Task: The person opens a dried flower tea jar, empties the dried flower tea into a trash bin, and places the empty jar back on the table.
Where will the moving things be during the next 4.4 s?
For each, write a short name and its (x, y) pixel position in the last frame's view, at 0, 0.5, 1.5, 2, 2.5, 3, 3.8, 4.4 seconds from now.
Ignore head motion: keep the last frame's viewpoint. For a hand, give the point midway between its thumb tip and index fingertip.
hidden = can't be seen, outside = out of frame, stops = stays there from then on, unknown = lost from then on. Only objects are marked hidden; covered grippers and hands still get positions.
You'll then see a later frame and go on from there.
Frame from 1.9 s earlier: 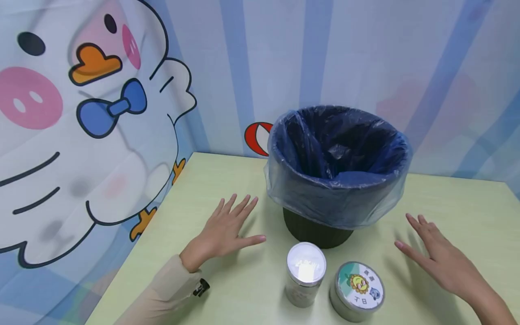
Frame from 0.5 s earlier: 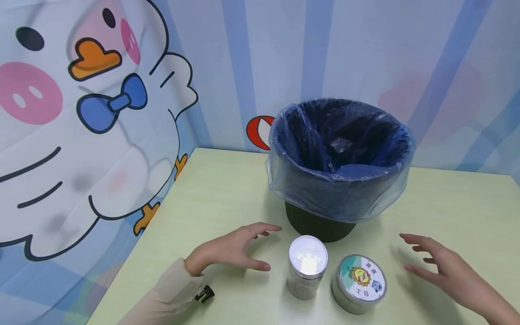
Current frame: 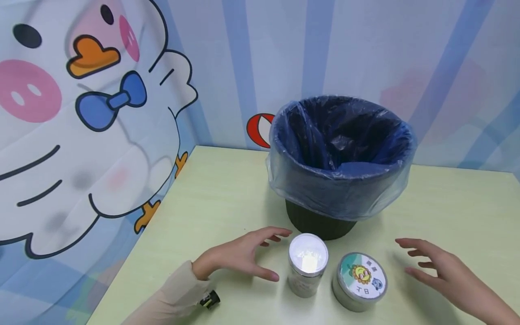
left hand: (282, 246) (285, 252) (298, 255) (300, 257) (302, 259) (305, 260) (307, 259) (311, 259)
right hand: (388, 247) (385, 260) (383, 274) (359, 268) (332, 257) (319, 252) (315, 253) (320, 250)

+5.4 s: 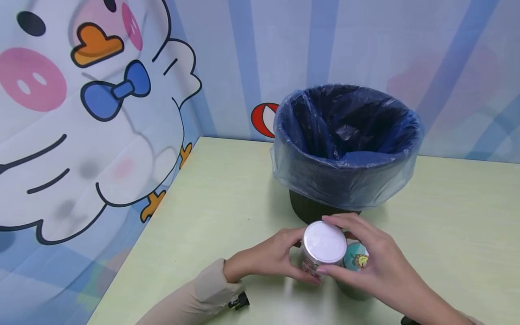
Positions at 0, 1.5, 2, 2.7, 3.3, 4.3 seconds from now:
clear plastic tea jar: (317, 264) (317, 272) (317, 270) (318, 270) (315, 276) (317, 264)
left hand: (316, 253) (315, 260) (313, 259) (312, 258) (310, 262) (314, 256)
right hand: (316, 238) (317, 245) (315, 245) (307, 244) (307, 249) (309, 241)

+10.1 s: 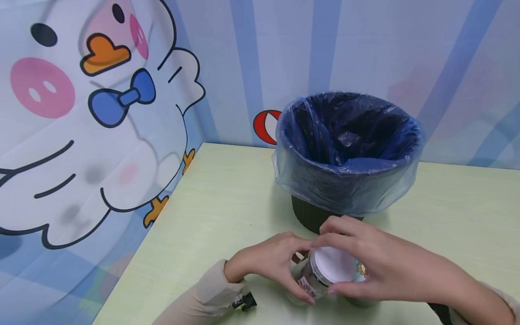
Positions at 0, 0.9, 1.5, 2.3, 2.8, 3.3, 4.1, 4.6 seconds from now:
right hand: (313, 263) (319, 273) (311, 260) (309, 260) (313, 263) (307, 255) (308, 257) (316, 265)

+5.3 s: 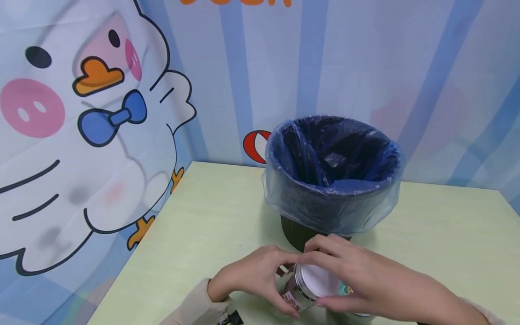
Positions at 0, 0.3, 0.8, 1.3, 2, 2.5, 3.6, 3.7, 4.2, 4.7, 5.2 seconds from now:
clear plastic tea jar: (299, 293) (299, 293) (299, 294) (298, 293) (298, 291) (298, 291) (301, 291) (301, 291) (299, 284) (298, 280) (298, 277)
round white jar lid: (318, 278) (319, 277) (319, 276) (318, 276) (317, 274) (318, 275) (319, 273) (318, 273) (322, 269) (329, 268) (338, 273)
right hand: (300, 276) (306, 284) (297, 271) (301, 273) (309, 283) (315, 278) (305, 278) (307, 279) (311, 274) (315, 269) (323, 270)

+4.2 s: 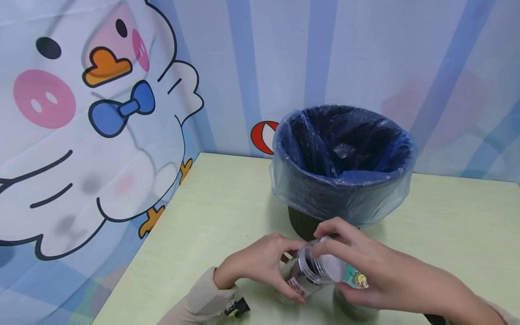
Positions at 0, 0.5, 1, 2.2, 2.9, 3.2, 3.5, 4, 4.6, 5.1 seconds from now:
clear plastic tea jar: (306, 274) (305, 271) (304, 268) (294, 258) (288, 248) (285, 245) (283, 243) (281, 241) stops
round white jar lid: (329, 260) (336, 259) (346, 265) (404, 252) (413, 258) (407, 267) (407, 269) (406, 271) (404, 273) (402, 276)
left hand: (303, 271) (303, 268) (302, 266) (296, 258) (290, 250) (287, 246) (286, 245) (285, 243) stops
right hand: (318, 265) (322, 261) (330, 261) (380, 248) (389, 254) (386, 262) (385, 264) (384, 267) (382, 269) (382, 272)

